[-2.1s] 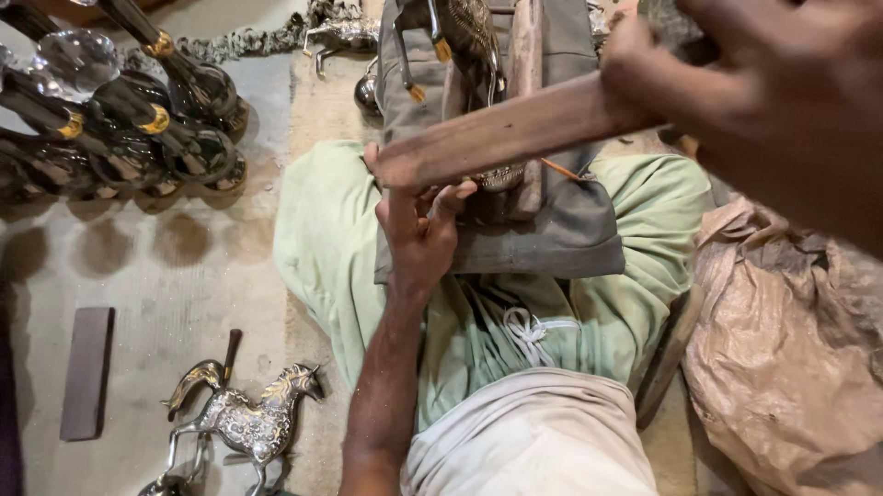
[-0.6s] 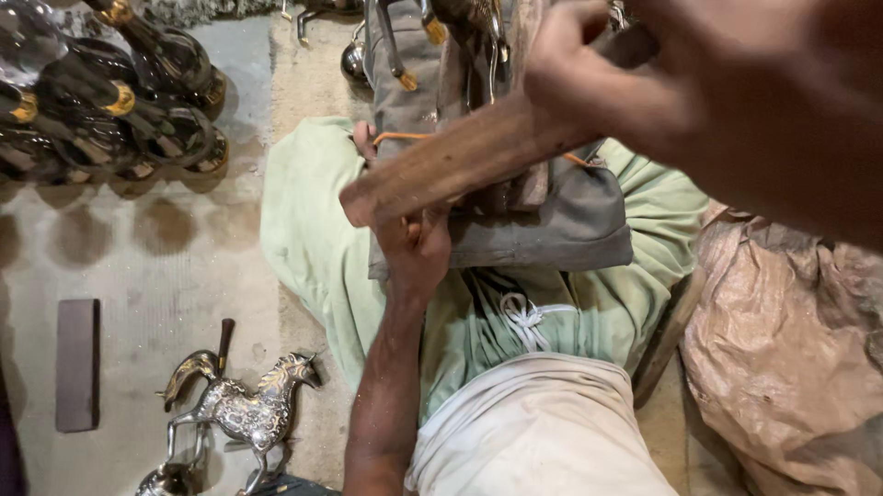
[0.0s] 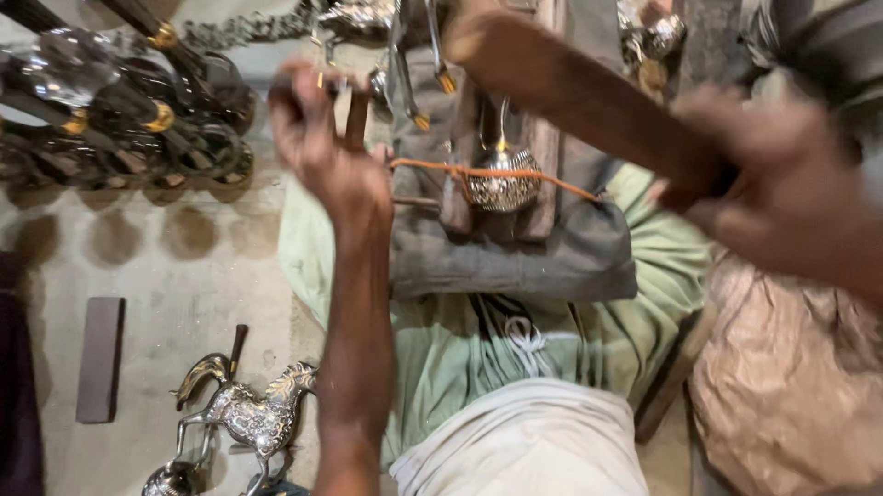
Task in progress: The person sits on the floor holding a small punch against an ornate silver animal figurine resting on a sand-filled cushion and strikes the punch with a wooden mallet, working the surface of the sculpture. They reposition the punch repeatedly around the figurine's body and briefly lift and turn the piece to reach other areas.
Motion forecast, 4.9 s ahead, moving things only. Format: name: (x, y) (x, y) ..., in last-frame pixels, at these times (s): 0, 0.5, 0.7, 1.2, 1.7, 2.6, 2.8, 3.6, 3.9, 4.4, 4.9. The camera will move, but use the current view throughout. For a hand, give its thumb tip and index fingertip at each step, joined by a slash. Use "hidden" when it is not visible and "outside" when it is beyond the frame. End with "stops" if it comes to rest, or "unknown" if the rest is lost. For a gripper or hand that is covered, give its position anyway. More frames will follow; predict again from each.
wooden mallet stick: (593, 103) (636, 136) (749, 119) (739, 144) outside (859, 11) (808, 58) (835, 96) (608, 310) stops
small dark metal punch: (356, 117) (421, 117) (450, 117) (528, 117) (533, 113) (502, 95) (499, 96) outside outside (492, 28) (516, 145)
silver horse figurine on ball: (462, 55) (550, 84) outside outside outside outside outside outside outside outside outside
orange cord: (490, 172) (490, 172) (490, 172) (490, 172) (490, 172) (490, 172) (490, 172) (490, 172) (490, 172) (542, 102) (528, 178)
left hand: (306, 85)/(301, 68) outside outside (515, 153)/(541, 93) (489, 131)/(534, 73) (451, 126)/(500, 55) (453, 124)/(501, 54) (392, 42)/outside outside (516, 94)/(470, 68) (508, 182)/(481, 163)
right hand: (656, 208)/(644, 133) (602, 239)/(609, 188) (644, 222)/(659, 181) (668, 232)/(712, 208) (844, 142)/(879, 168) (869, 118)/outside (874, 122)/outside (807, 168)/(833, 134) (629, 225)/(645, 191) outside outside

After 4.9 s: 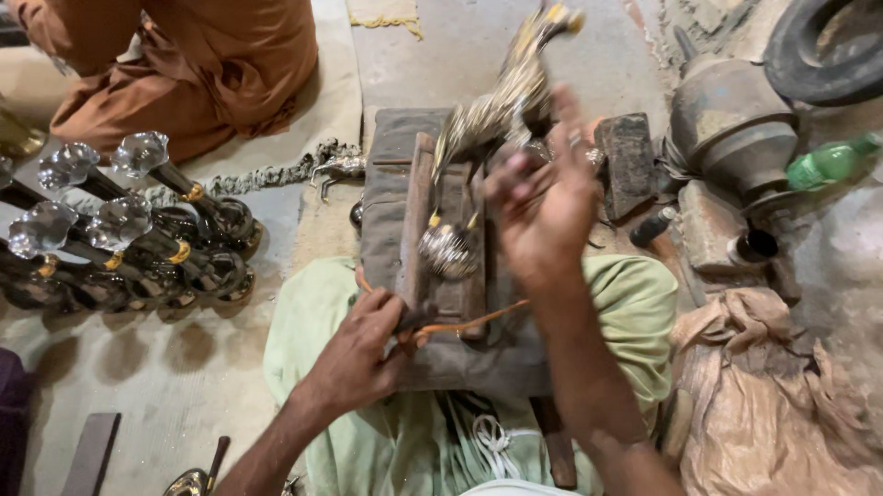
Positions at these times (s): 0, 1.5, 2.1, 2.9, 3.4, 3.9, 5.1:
small dark metal punch: (418, 318) (314, 105) (282, 40) hidden hidden (389, 260) (497, 249)
silver horse figurine on ball: (494, 121) (558, 116) (581, 145) stops
silver horse figurine on ball: (342, 165) (353, 141) (308, 120) (311, 76) (369, 115) (401, 492) (410, 425)
orange cord: (448, 328) (453, 282) (453, 282) (453, 282) (453, 282) (453, 282) (512, 300)
left hand: (416, 343)/(394, 333) (343, 109)/(341, 118) (324, 59)/(316, 72) outside (348, 63)/(334, 40) (353, 305)/(364, 270) (466, 288)/(462, 262)
right hand: (570, 128)/(565, 91) (586, 81)/(576, 103) (598, 125)/(619, 116) (421, 210)/(423, 138) (398, 254)/(418, 223) (494, 453)/(461, 367) (467, 360)/(472, 362)

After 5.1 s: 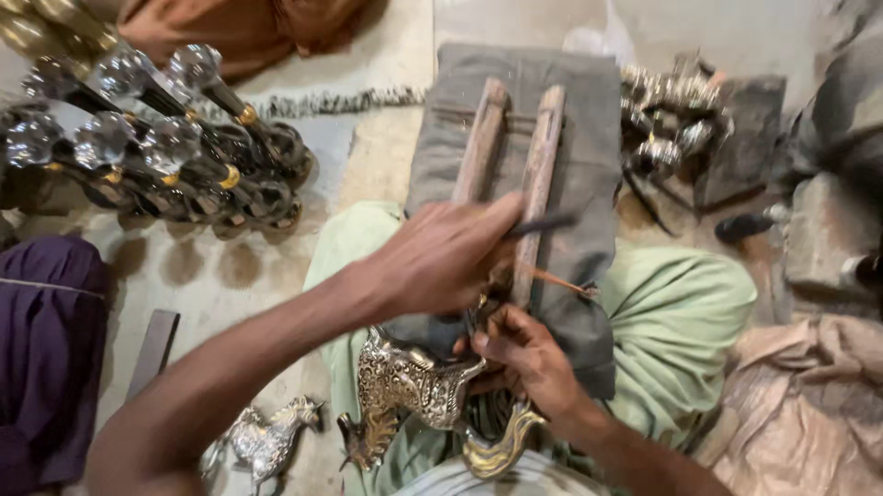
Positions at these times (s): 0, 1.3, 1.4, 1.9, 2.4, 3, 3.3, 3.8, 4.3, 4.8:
wooden mallet stick: (588, 430) (588, 430) (588, 430) (617, 435) (675, 333) (709, 353) (698, 375) (779, 433) (711, 422) (740, 335)
small dark metal punch: (541, 225) (460, 235) (441, 199) (572, 225) (596, 268) (584, 392) (563, 388) (584, 400) (580, 397) (592, 264)
silver horse figurine on ball: (417, 382) (471, 400) stops
orange cord: (549, 278) (507, 311) (507, 310) (543, 309) stops
left hand: (494, 264)/(494, 233) (474, 275)/(448, 245) (473, 261)/(444, 236) (546, 273)/(560, 235) (537, 277)/(598, 252) (546, 394)/(605, 381) (531, 397)/(589, 387) (533, 401)/(589, 390) (543, 380)/(601, 374) (548, 283)/(603, 252)
right hand: (483, 339)/(488, 341) (609, 375)/(624, 353) (638, 362)/(644, 353) (609, 370)/(616, 333) (636, 386)/(658, 361) (675, 406)/(721, 385) (683, 407)/(729, 381) (735, 425)/(763, 401) (736, 431)/(763, 400) (700, 379)/(736, 364)

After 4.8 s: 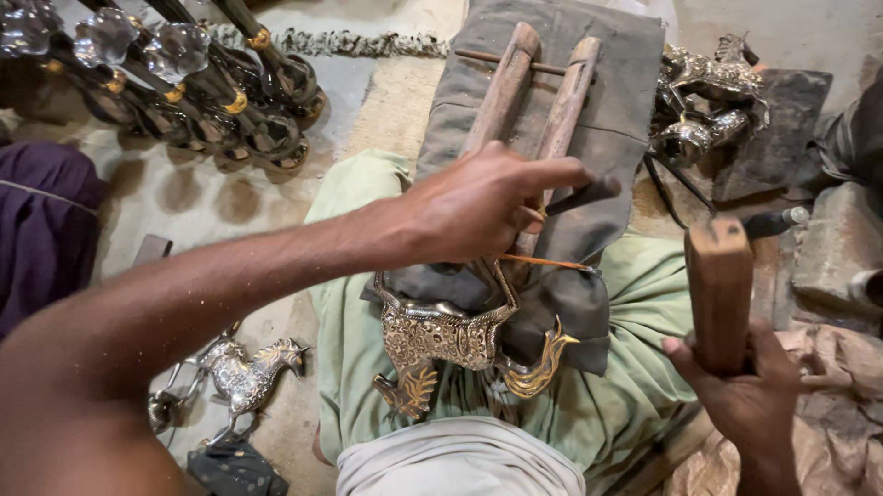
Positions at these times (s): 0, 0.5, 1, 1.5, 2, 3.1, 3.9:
wooden mallet stick: (720, 300) (723, 257) (708, 256) (658, 314) (654, 329) (764, 185) (631, 115)
small dark metal punch: (582, 197) (606, 213) (604, 202) (597, 227) (596, 216) (558, 178) (456, 200)
left hand: (534, 215)/(595, 184) (534, 208)/(610, 198) (542, 218)/(604, 191) (548, 204)/(607, 215) (535, 208)/(612, 215) (500, 209)/(568, 163) (484, 201)/(468, 158)
right hand: (673, 345)/(711, 334) (658, 311)/(702, 281) (677, 297)/(720, 268) (612, 334)/(644, 322) (594, 345)/(629, 336) (693, 238)/(746, 191) (747, 123)/(730, 44)

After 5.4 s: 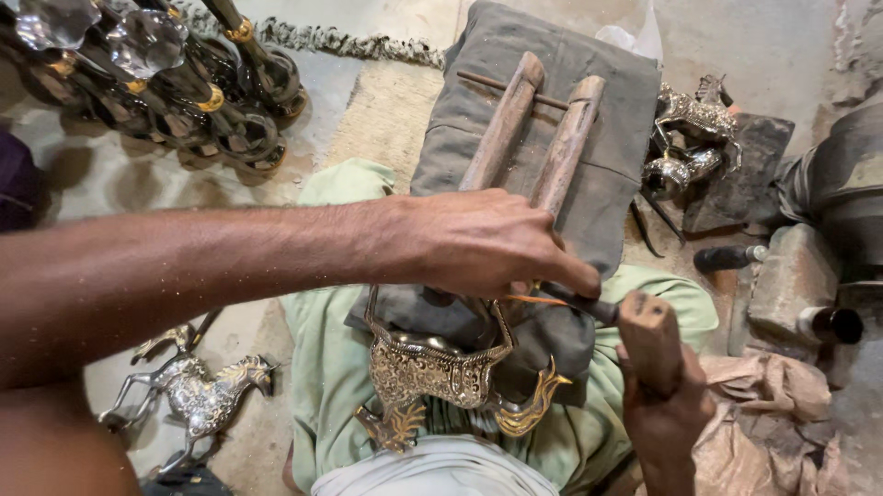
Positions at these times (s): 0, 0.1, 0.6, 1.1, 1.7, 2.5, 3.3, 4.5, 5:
wooden mallet stick: (651, 347) (719, 387) (683, 418) (744, 386) (782, 262) (597, 169) (812, 227) (679, 353) (684, 348)
small dark metal punch: (579, 302) (577, 307) (559, 315) (575, 288) (556, 244) (444, 218) (511, 232) (523, 261) (525, 275)
left hand: (543, 284)/(586, 291) (547, 284)/(588, 298) (536, 283)/(568, 300) (543, 260)/(595, 284) (492, 237)/(573, 237) (457, 247)/(442, 196) (459, 246)/(521, 207) (486, 245)/(539, 275) (490, 249)/(547, 267)
right hand: (629, 357)/(670, 358) (633, 358)/(661, 357) (613, 357)/(623, 366) (641, 346)/(690, 343) (706, 275)/(740, 243) (738, 186)/(698, 115) (691, 302)/(751, 255) (640, 345)/(680, 351) (690, 337)/(720, 332)

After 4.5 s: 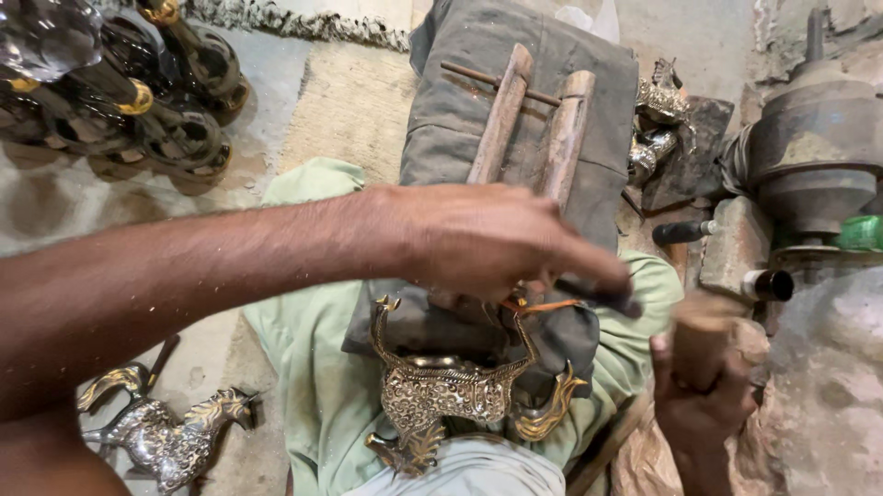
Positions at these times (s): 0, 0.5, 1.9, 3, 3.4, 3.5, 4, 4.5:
wooden mallet stick: (701, 347) (710, 343) (657, 104) (747, 278) (745, 345) (699, 348) (728, 301) (728, 260)
small dark metal punch: (600, 295) (596, 305) (469, 231) (552, 256) (565, 293) (558, 303) (561, 261) (542, 254)
left hand: (553, 278)/(623, 311) (550, 278)/(620, 297) (482, 262)/(472, 204) (509, 269)/(567, 237) (512, 268)/(591, 281) (509, 274)/(588, 291) (480, 242)/(585, 250) (488, 242)/(579, 232)
right hand: (662, 342)/(703, 345) (712, 332)/(744, 327) (807, 178)/(764, 111) (751, 304)/(770, 275) (730, 336)/(758, 334) (733, 339)/(763, 338) (717, 331)/(787, 319) (800, 282)/(837, 263)

